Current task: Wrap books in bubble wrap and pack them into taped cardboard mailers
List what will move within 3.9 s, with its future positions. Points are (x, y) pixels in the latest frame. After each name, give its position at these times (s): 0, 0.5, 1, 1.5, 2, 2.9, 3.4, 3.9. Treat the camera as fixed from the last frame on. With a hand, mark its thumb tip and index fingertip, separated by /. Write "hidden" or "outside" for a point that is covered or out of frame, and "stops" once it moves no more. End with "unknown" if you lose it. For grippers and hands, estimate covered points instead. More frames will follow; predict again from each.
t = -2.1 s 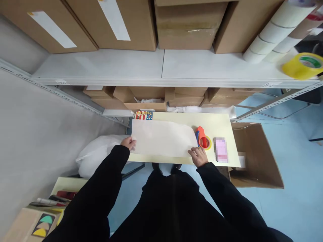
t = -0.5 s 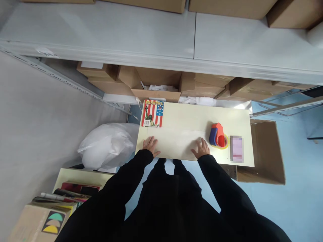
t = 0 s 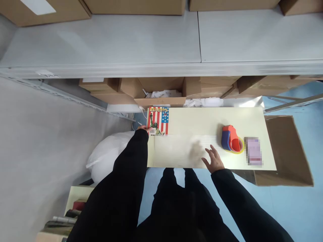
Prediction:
book with American flag cover: (158, 121) (142, 120) (170, 143) (218, 152) (202, 148) (200, 142) (200, 143) hidden
left hand: (151, 128)/(146, 127) (135, 125)/(134, 126) (156, 145)/(153, 143) (174, 164)/(173, 147) (165, 153)/(164, 138) (191, 171)/(190, 154) (193, 174)/(190, 155) (186, 168)/(183, 153)
right hand: (203, 158)/(205, 149) (196, 152)/(196, 145) (181, 146)/(179, 141) (229, 161)/(225, 152) (212, 154)/(210, 149) (205, 153)/(210, 143) (206, 151)/(208, 147) unknown

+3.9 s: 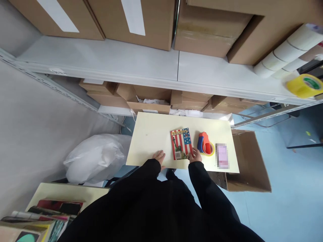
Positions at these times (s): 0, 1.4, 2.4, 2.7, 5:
sheet of bubble wrap: hidden (162, 144) (168, 142) (165, 141) (144, 124)
book with American flag cover: hidden (169, 144) (176, 140) (173, 140) (145, 125)
left hand: (164, 168)/(164, 154) (154, 168)/(158, 155) (150, 166)/(154, 153) (154, 165)/(155, 153) (135, 134)/(135, 134)

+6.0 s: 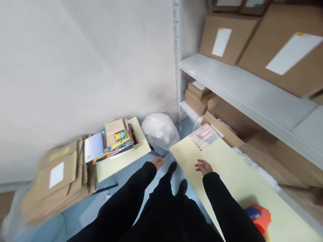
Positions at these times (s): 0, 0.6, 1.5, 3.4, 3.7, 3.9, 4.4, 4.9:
cardboard mailer box with white label: (57, 173) (57, 173) (55, 173) (62, 198) (60, 205) (65, 200) (67, 199) (132, 179)
left hand: (165, 162)/(163, 158) (84, 200)/(82, 199) (36, 199)/(41, 198) unknown
right hand: (198, 164)/(198, 162) (121, 172)/(121, 169) (74, 141)/(69, 142) (78, 172)/(82, 162) (81, 182)/(81, 178) (81, 182)/(82, 179) (86, 182)/(87, 179) (160, 194)/(162, 184)

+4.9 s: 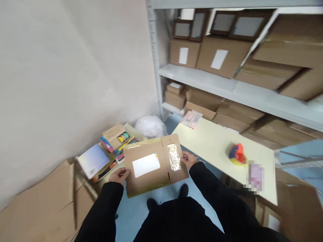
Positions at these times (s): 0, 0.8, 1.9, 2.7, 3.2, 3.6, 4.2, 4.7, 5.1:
cardboard mailer box with white label: (154, 164) (210, 138) (216, 130) (218, 128) (219, 128) (219, 126) (218, 127) stops
left hand: (130, 172)/(129, 170) (195, 128)/(194, 126) (199, 125)/(197, 122) unknown
right hand: (183, 160)/(181, 154) (234, 150)/(235, 148) unknown

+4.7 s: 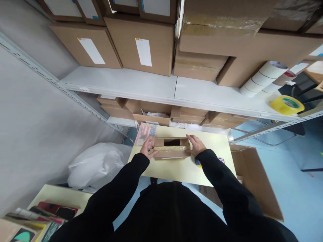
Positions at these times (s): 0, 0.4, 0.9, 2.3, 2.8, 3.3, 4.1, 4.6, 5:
orange and blue tape dispenser: (198, 161) (198, 161) (198, 161) (164, 147) (162, 147) (160, 144) (165, 144) stops
left hand: (157, 151)/(149, 137) (161, 155)/(160, 146) (174, 164)/(172, 149) (163, 157)/(165, 146) (164, 139)/(164, 140) (161, 139)/(159, 140) (150, 144)/(148, 146) (154, 149)/(153, 148) (150, 149)/(150, 144)
right hand: (188, 151)/(186, 136) (187, 153)/(185, 145) (190, 155)/(191, 148) (181, 142)/(185, 147) (180, 145)/(184, 148) (178, 144)/(182, 146) (181, 144)/(186, 147) stops

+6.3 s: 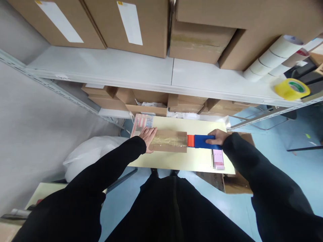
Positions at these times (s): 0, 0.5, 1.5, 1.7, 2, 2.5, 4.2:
orange and blue tape dispenser: (203, 141) (212, 144) (201, 144) (203, 143) stops
left hand: (154, 152)/(157, 128) (154, 151)/(159, 129) (154, 151)/(159, 129) (155, 152)/(158, 127) (156, 151)/(156, 127) (156, 152)/(149, 133) (159, 148)/(155, 138)
right hand: (205, 142)/(212, 143) (213, 144)/(219, 145) (200, 146)/(205, 148) (204, 145)/(206, 147) (202, 144)/(205, 146) (196, 147)/(199, 149) (190, 144)/(191, 139)

